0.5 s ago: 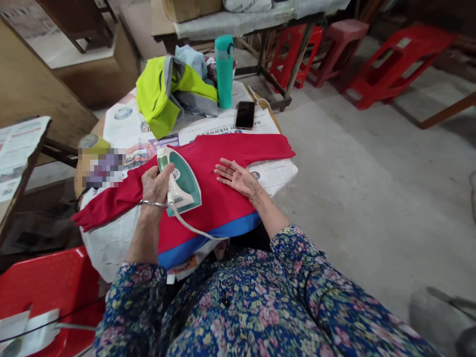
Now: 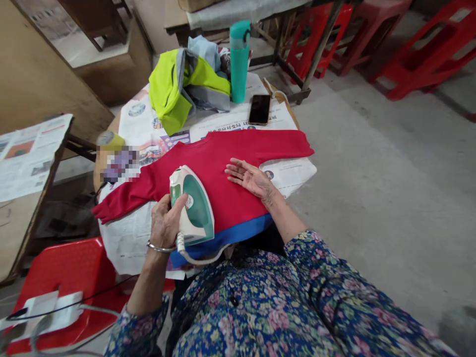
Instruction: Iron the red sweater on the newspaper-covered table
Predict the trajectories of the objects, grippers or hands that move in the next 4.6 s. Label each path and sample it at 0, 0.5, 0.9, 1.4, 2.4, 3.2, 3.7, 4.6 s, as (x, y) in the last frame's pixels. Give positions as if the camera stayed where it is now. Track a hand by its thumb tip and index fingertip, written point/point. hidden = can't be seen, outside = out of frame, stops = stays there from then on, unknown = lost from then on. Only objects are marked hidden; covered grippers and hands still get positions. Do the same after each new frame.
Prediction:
white and teal iron: (191, 206) (194, 181) (192, 181) (196, 191) (194, 189) (187, 179) (191, 209) (186, 192)
left hand: (187, 195)/(179, 209) (184, 158)/(178, 177) (173, 204)/(177, 208) (174, 205)/(181, 208) (174, 205)/(178, 208) (171, 205)/(176, 207) (167, 205)/(172, 207) (172, 208)/(177, 209)
right hand: (237, 161)/(231, 161) (231, 164)/(226, 166) (186, 165)/(186, 170) (181, 170)/(179, 181) (177, 164)/(183, 180) (176, 156)/(172, 166) (174, 188)/(182, 198) (167, 182)/(182, 184)

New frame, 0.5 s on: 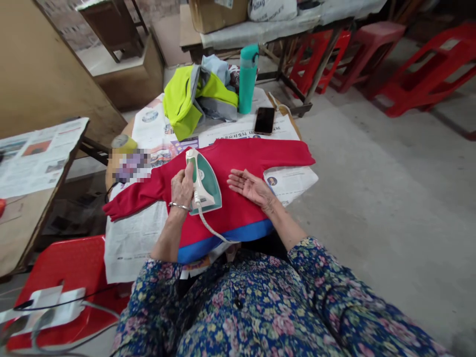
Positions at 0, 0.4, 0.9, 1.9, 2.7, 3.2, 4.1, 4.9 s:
white and teal iron: (202, 182) (200, 183) (204, 192) (202, 190) (196, 180) (198, 209) (194, 193) (197, 192)
left hand: (194, 161)/(187, 178) (181, 204)/(184, 209) (181, 206)/(187, 209) (181, 205)/(185, 209) (178, 205)/(182, 208) (174, 205)/(179, 207) (179, 208)/(183, 210) (181, 209)/(184, 210)
right hand: (237, 169)/(232, 170) (196, 167)/(195, 172) (190, 172)/(188, 181) (187, 166)/(192, 181) (186, 159)/(183, 167) (184, 188)/(191, 197) (177, 182)/(191, 185) (176, 186)/(186, 182)

